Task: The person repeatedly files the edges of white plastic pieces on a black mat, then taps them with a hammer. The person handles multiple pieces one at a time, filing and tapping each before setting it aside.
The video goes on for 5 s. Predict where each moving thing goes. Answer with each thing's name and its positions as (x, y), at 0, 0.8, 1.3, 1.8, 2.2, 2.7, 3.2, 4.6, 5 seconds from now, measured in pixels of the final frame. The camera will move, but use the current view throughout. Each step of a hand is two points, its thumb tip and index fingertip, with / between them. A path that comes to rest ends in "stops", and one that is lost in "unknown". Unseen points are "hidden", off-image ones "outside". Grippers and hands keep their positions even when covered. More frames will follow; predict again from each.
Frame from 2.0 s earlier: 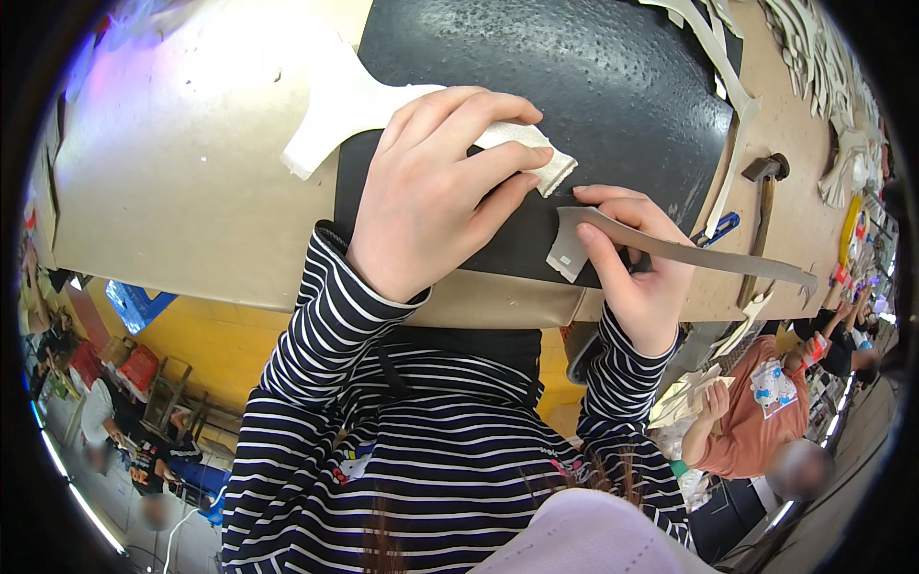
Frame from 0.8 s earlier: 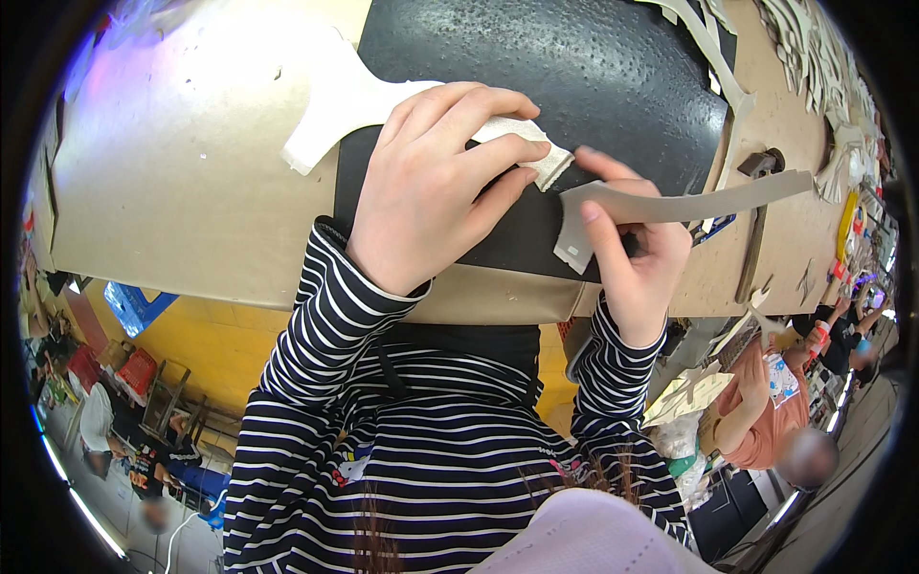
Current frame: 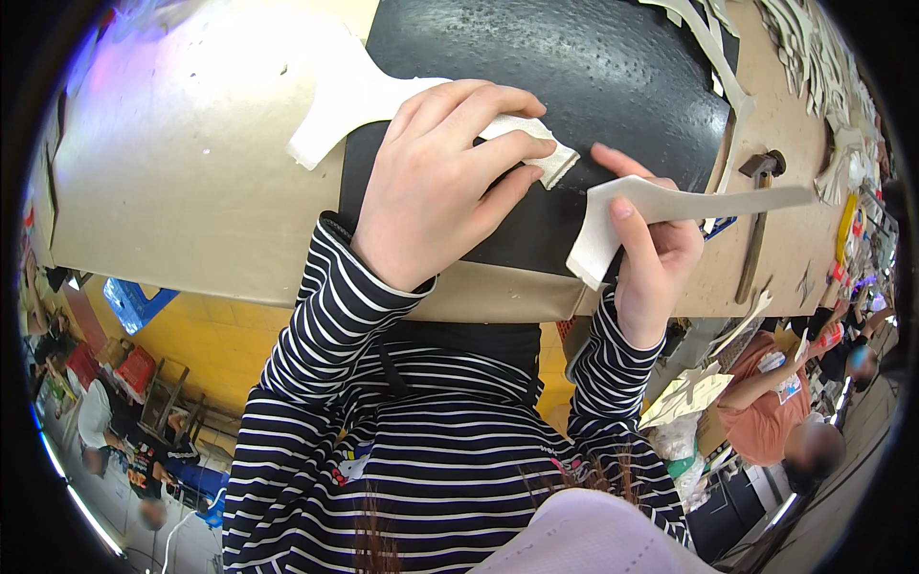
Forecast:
large white Y-shaped piece: (383, 98) (388, 96) (422, 94) (401, 85) (391, 86) (394, 84) (393, 84) (402, 87) (405, 89)
narrow curved white piece: (646, 199) (655, 185) (661, 169) (638, 219) (617, 207) (616, 200) (615, 195) stops
left hand: (522, 163)/(536, 146) (515, 164)/(557, 134) (522, 192)/(557, 160) (506, 165)/(536, 150) (520, 173)/(547, 144) (521, 173)/(550, 140) (524, 172)/(550, 136) (530, 183)/(559, 146) (531, 181)/(558, 148)
right hand: (609, 200)/(610, 183) (626, 187)/(634, 175) (632, 176)/(642, 184) (603, 222)/(620, 199) (574, 210)/(588, 193) (576, 203)/(591, 186) stops

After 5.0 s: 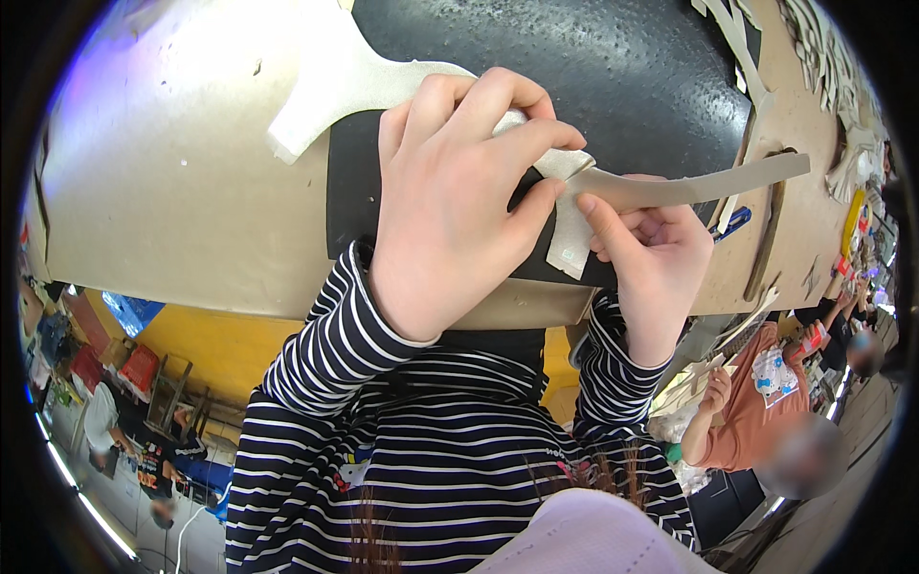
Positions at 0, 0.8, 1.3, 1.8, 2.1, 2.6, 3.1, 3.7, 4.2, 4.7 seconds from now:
large white Y-shaped piece: (391, 82) (400, 87) (400, 89) (400, 89) (403, 88) (403, 88) (408, 86) (425, 86) (421, 77) (423, 72)
narrow curved white piece: (626, 192) (634, 191) (637, 197) (638, 193) (637, 189) (636, 185) (634, 178) (633, 162) stops
hammer: (774, 212) (774, 212) (774, 212) (774, 212) (774, 212) (774, 212) (774, 212) (774, 212) (771, 192) (797, 233)
left hand: (536, 183)/(567, 147) (538, 189)/(564, 156) (547, 185)/(561, 157) (547, 186)/(560, 158) (545, 186)/(557, 161) (544, 186)/(558, 162) (533, 185)/(555, 161) (502, 197)/(551, 161) (553, 210)/(585, 142) (546, 190)/(568, 136)
right hand: (586, 203)/(603, 182) (593, 189)/(603, 175) (593, 189)/(604, 177) (592, 182)/(603, 176) (593, 179)/(603, 175) (593, 176)/(603, 173) (592, 165)/(606, 166) (600, 143)/(733, 140) (756, 211)/(775, 204) (766, 242)/(762, 215)

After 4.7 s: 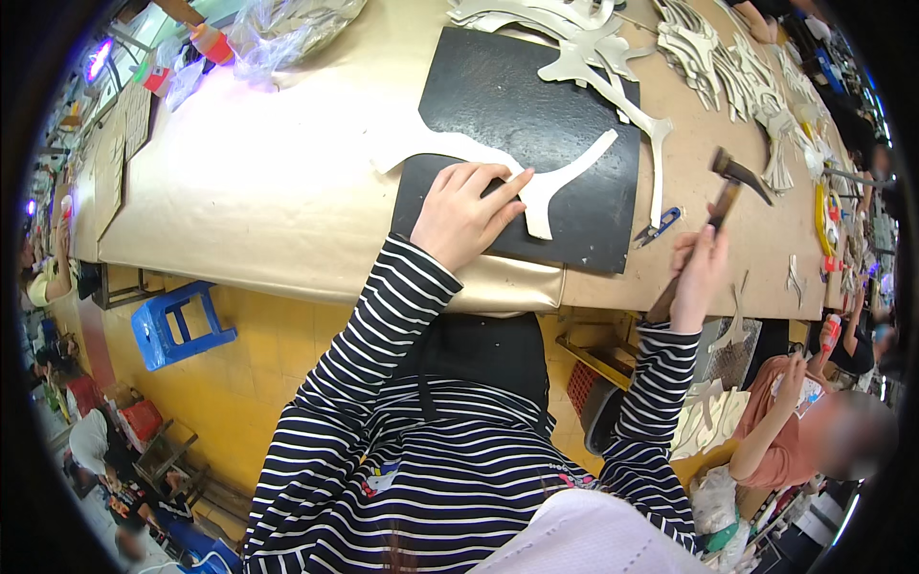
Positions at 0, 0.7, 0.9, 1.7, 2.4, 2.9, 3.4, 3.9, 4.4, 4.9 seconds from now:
large white Y-shaped piece: (448, 143) (450, 143) (452, 142) (450, 141) (450, 141) (451, 141) (450, 141) (452, 143) (447, 141) (430, 158)
narrow curved white piece: (560, 178) (576, 167) (578, 165) (568, 172) (550, 188) (567, 173) (570, 172) (575, 166) (545, 174) (556, 156)
hammer: (721, 207) (567, 189) (567, 184) (552, 192) (571, 194) (556, 210) (560, 191) (560, 187) (591, 174) (706, 223)
left hand: (518, 208)/(524, 172) (519, 209)/(513, 196) (520, 208)/(513, 198) (514, 205)/(497, 221) (514, 205)/(497, 220) (514, 204)/(497, 219) (514, 204)/(496, 220) (513, 204)/(494, 219) (501, 188)/(506, 146) (510, 170)/(529, 153)
right hand: (701, 227)/(695, 213) (576, 227)/(581, 184) (570, 228)/(574, 185) (568, 233)/(568, 188) (570, 238)/(579, 192) (557, 248)/(566, 202) (563, 241)/(570, 193) (572, 223)/(577, 178) (605, 214)/(616, 183) (691, 235)/(708, 221)

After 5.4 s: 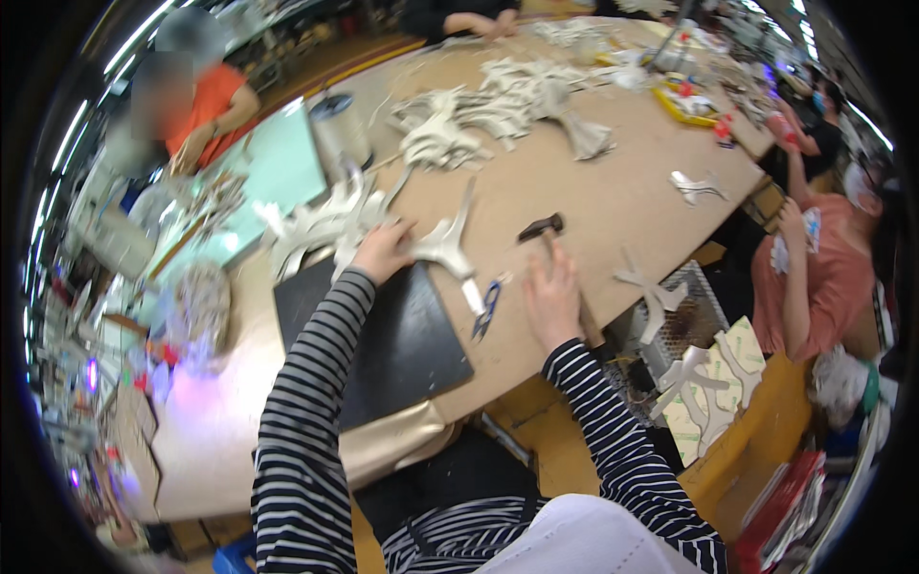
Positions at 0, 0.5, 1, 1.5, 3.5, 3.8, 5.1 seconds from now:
large white Y-shaped piece: (356, 247) (348, 255) (295, 227) hidden hidden hidden hidden
narrow curved white piece: (448, 241) (441, 239) (372, 201) hidden hidden hidden hidden
hammer: (551, 253) (550, 250) (551, 251) (553, 249) (565, 270) stops
long joined white piece: (457, 258) (450, 264) (375, 211) hidden hidden hidden hidden
left hand: (409, 262)/(413, 224) (409, 264)/(412, 240) (356, 230)/(350, 204) (352, 262)/(329, 220) unknown
right hand: (529, 281)/(535, 255) (527, 282)/(530, 260) (527, 282)/(530, 262) (526, 281)/(528, 263) (676, 376)/(705, 372) (677, 371)/(701, 370) (681, 376)/(706, 364)

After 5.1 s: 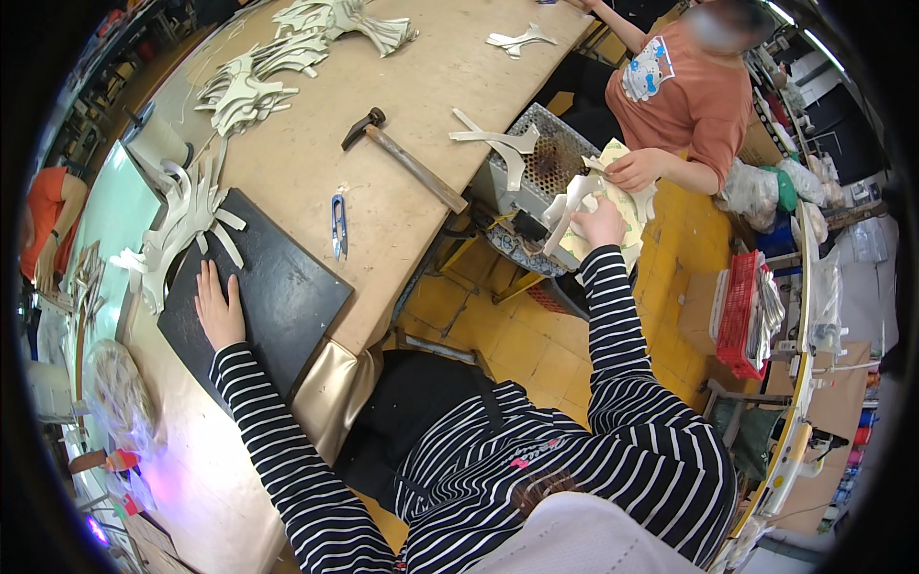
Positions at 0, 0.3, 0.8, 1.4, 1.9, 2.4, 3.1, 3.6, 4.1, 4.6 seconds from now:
blue thread snips: (339, 225) (339, 225) (339, 225) (339, 225) (339, 225) (339, 225) (339, 225) (339, 225) (375, 230) (384, 221)
pair of large white Y-shaped pieces: hidden (589, 198) (567, 194) (267, 366) (277, 413) (283, 424) (260, 371) (219, 427) (215, 457) (226, 458)
narrow curved white piece: hidden hidden (548, 189) (221, 381) (219, 415) (238, 433) (193, 474) stops
narrow curved white piece: hidden hidden hidden hidden hidden hidden (259, 510) (230, 506) stops
right hand: (571, 214)/(594, 195) (572, 213)/(595, 198) (557, 206)/(565, 186) (257, 370)/(246, 352) (266, 399)/(256, 397) (263, 404)/(257, 409) (244, 341)/(245, 343) (260, 431)/(239, 446) (384, 224)/(356, 214) (377, 216)/(369, 212)

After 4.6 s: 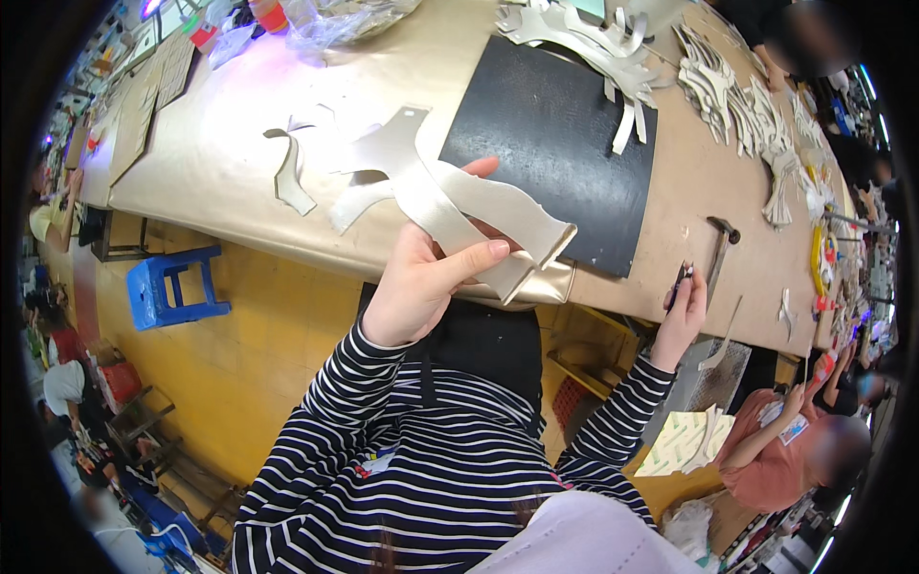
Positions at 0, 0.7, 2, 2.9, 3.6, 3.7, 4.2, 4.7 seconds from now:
blue thread snips: (679, 284) (575, 283) (564, 301) (548, 294) (604, 283) (597, 292) (517, 315) (516, 313)
pair of large white Y-shaped pieces: (438, 189) (469, 223) hidden (436, 210) (495, 234) (462, 221) (456, 209) (455, 206)
left hand: (501, 245)/(490, 163) (524, 296)/(523, 215) unknown
right hand: (682, 277)/(678, 264) (567, 291)/(561, 257) (560, 308)/(554, 287) (543, 306)/(537, 274) (576, 279)/(568, 244) (610, 273)/(574, 255) (520, 316)/(494, 334) (520, 307)/(494, 339)

